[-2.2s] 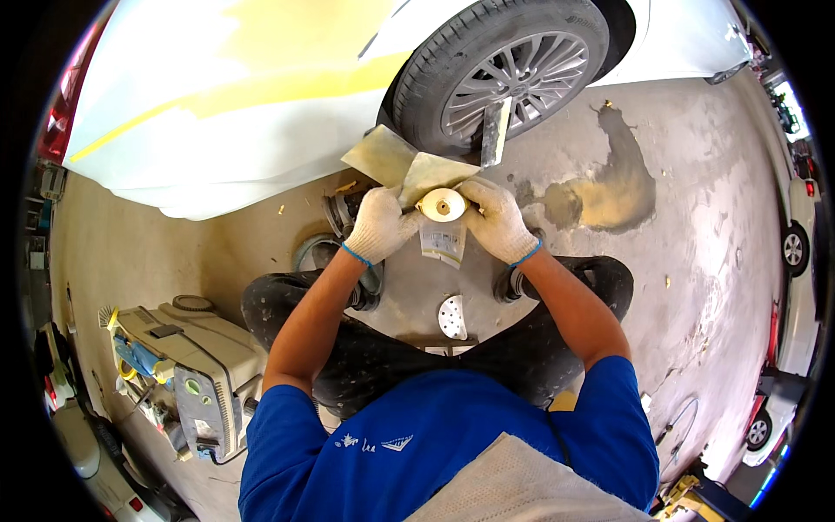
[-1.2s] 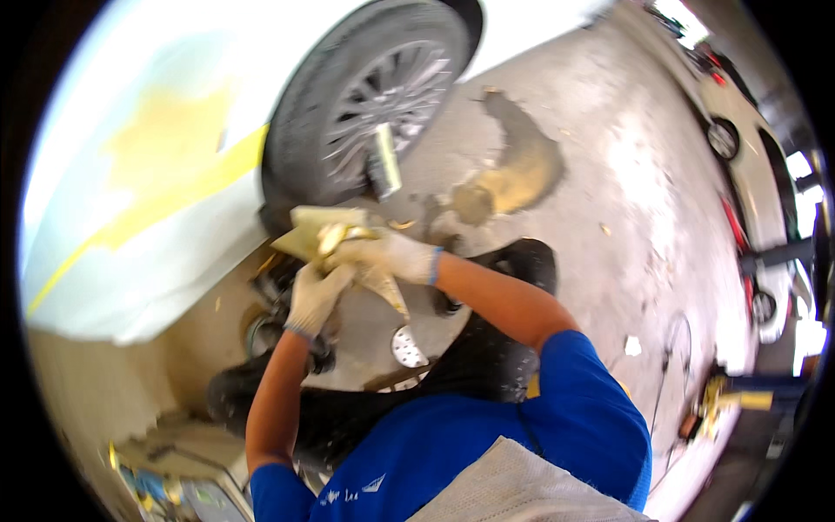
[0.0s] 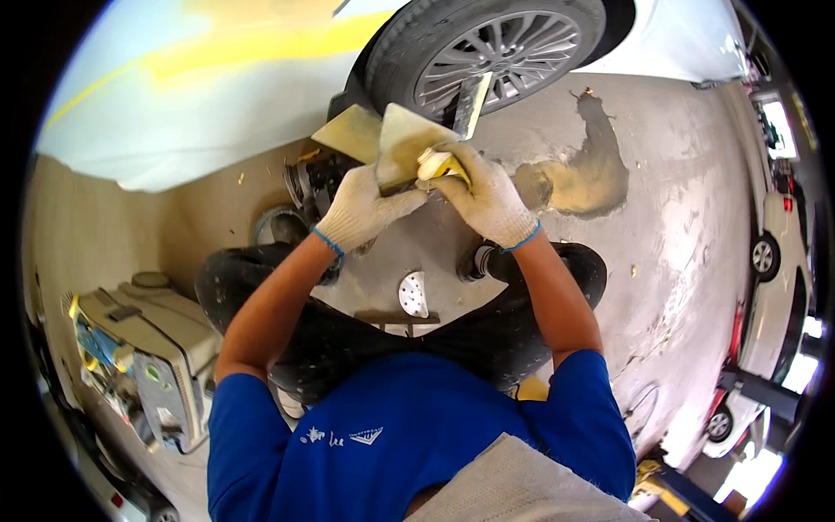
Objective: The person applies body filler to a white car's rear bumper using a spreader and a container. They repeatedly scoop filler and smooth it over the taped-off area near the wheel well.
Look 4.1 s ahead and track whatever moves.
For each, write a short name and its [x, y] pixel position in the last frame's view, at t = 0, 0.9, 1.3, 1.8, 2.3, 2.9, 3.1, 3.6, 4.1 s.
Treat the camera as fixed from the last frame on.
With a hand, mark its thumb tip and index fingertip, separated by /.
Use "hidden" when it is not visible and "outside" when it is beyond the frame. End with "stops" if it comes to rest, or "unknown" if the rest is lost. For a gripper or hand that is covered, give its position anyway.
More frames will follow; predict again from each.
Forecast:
putty tube: [444, 167] [393, 178] [392, 182] [393, 179] [392, 185] [402, 212] [428, 199] [372, 258] [372, 258]
metal filler spreader: [411, 144] [415, 152] [415, 151] [414, 150] [414, 148] [375, 138] [370, 146] [379, 167] [339, 152]
metal filler spreader: [350, 133] [368, 138] [370, 140] [367, 139] [361, 134] [326, 124] [320, 132] [357, 136] [428, 143]
left hand: [420, 197]/[411, 179] [428, 197]/[411, 192] [428, 198]/[415, 190] [431, 202]/[419, 188] [418, 200]/[409, 187] [372, 186]/[362, 175] [361, 194]/[351, 183] [359, 231]/[362, 212] [342, 209]/[343, 196]
right hand: [435, 179]/[440, 151] [429, 184]/[438, 168] [431, 186]/[437, 169] [427, 183]/[436, 169] [428, 181]/[433, 173] [444, 191]/[446, 193] [449, 176]/[451, 182] [387, 185]/[382, 174] [445, 164]/[430, 142]

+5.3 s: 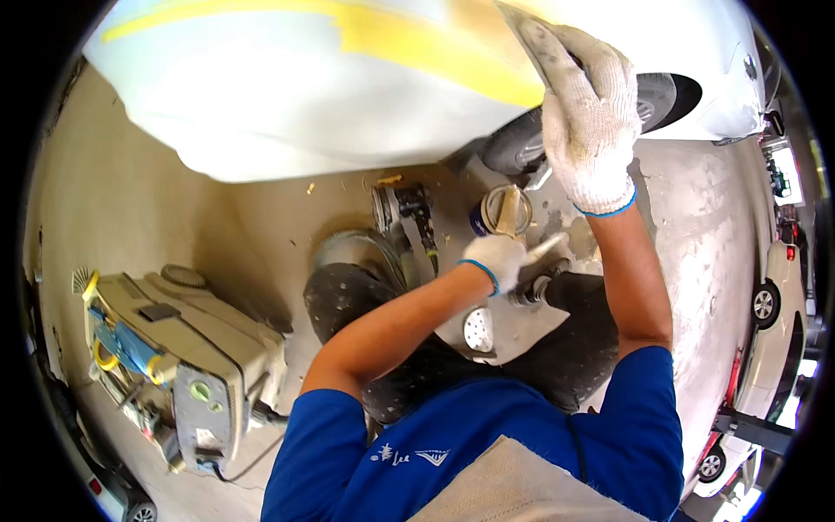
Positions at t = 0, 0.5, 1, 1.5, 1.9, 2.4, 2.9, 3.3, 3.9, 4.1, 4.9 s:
metal filler spreader: [544, 247] [545, 238] [539, 244] [531, 256] [538, 249] [541, 254] [518, 260] [539, 255] stops
metal filler spreader: [524, 33] outside outside [434, 25] outside outside [398, 38] outside [430, 17] [428, 41] [523, 2]
right hand: [552, 82]/[526, 30] outside outside [420, 62]/[390, 22] outside outside [419, 74]/[387, 31] [506, 4]/outside [450, 44]/[423, 2] [434, 71]/[400, 31] [535, 8]/outside

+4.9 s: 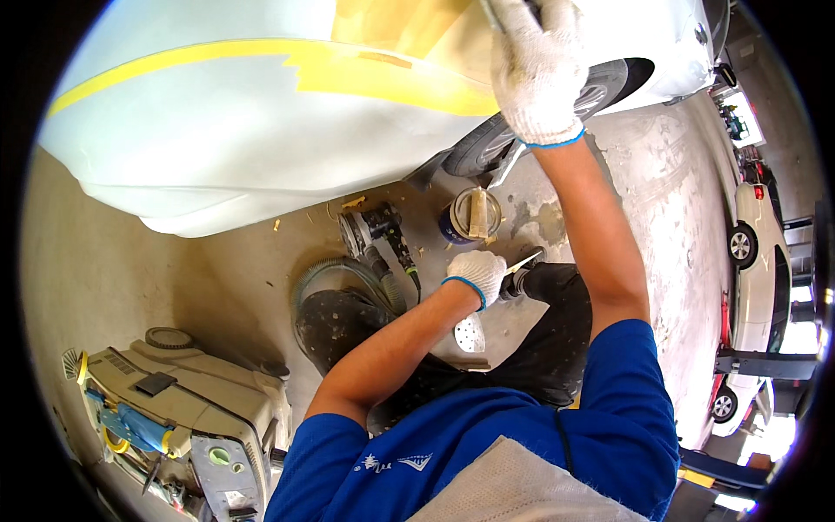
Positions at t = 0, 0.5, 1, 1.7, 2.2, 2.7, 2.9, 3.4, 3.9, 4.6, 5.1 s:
metal filler spreader: [522, 262] [520, 269] [521, 263] [524, 264] [507, 268] [524, 262] [522, 263] [519, 270] [509, 269] [486, 152] [493, 180]
metal filler spreader: [494, 16] [409, 56] [489, 35] [484, 44] [397, 102] [529, 30] [533, 32] [471, 60] [419, 99] [522, 162] [535, 138]
left hand: [490, 279]/[490, 274] [490, 282]/[493, 277] [487, 281]/[490, 274] [490, 279]/[492, 274] [489, 278]/[487, 277] [490, 278]/[492, 273] [488, 279]/[490, 274] [490, 283]/[490, 278] [483, 281]/[486, 273] [494, 199]/[486, 189] [490, 220]/[478, 202]
right hand: [505, 20]/outside [429, 71]/[405, 35] [496, 61]/[474, 14] [504, 30]/outside [425, 120]/[393, 87] [539, 38]/outside [543, 37]/outside [495, 56]/[476, 14] [448, 122]/[420, 91] [548, 192]/[532, 155] [557, 169]/[541, 136]

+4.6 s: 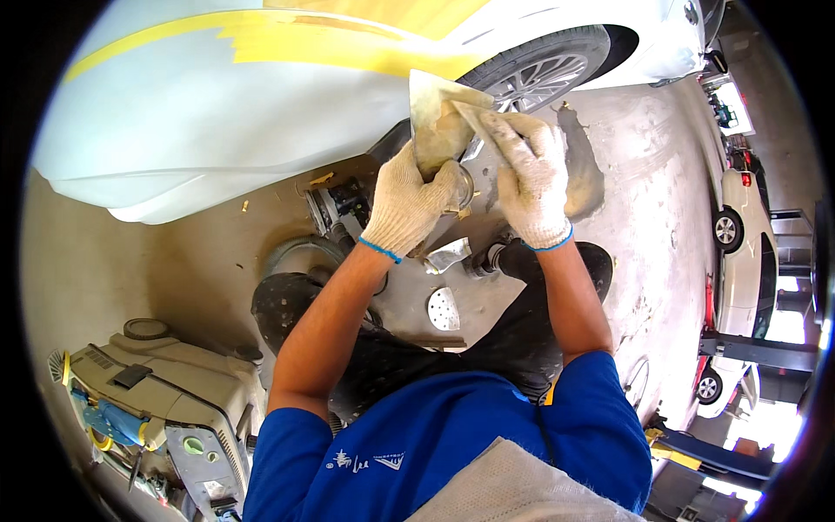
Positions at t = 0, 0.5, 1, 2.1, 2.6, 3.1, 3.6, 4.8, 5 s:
metal filler spreader: [442, 117] [453, 148] [461, 189] [466, 222] [470, 223] stops
metal filler spreader: [479, 125] [492, 98] [519, 1] [447, 42] [547, 6] [509, 16] [586, 23] [511, 42] [468, 68]
left hand: [451, 167]/[444, 157] [450, 191]/[438, 172] [438, 223]/[435, 207] [438, 246]/[436, 234] [442, 247]/[438, 236] stops
right hand: [511, 158]/[489, 117] [519, 132]/[498, 94] [536, 2]/outside [476, 68]/[456, 24] [556, 10]/outside [524, 28]/outside [585, 25]/outside [528, 64]/[520, 28] [492, 89]/[474, 54]

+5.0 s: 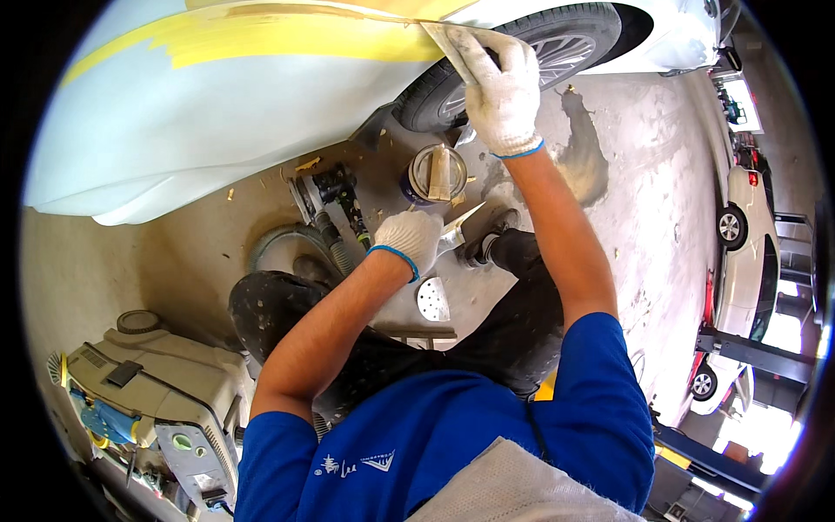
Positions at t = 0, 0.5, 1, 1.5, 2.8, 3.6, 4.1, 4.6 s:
metal filler spreader: [451, 47] [471, 47] hidden hidden hidden hidden hidden hidden

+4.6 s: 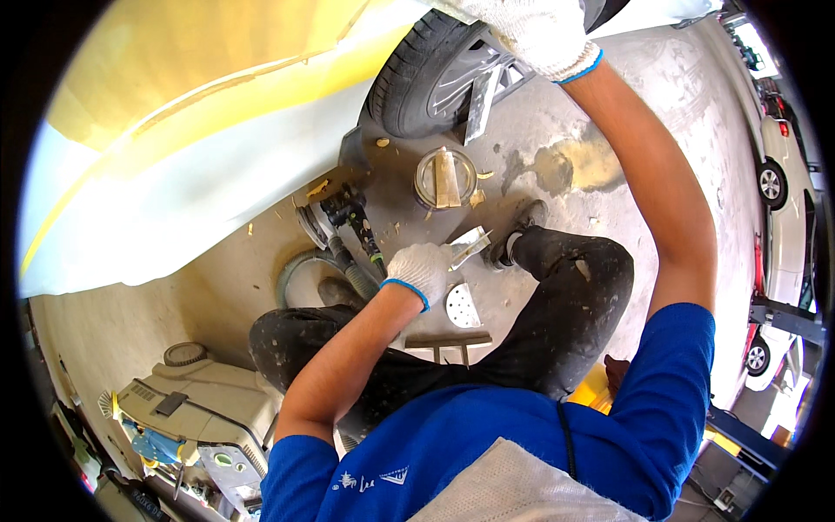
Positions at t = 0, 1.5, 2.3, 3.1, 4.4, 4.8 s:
metal filler spreader: [470, 248] [475, 245] [367, 182] [399, 200] [437, 246] [440, 230]
metal filler spreader: hidden hidden [422, 191] [376, 141] [133, 142] [168, 69]
left hand: [438, 272]/[440, 262] [443, 267]/[443, 260] [385, 247]/[373, 211] [379, 247]/[374, 222] [410, 280]/[413, 254] [404, 274]/[406, 253]

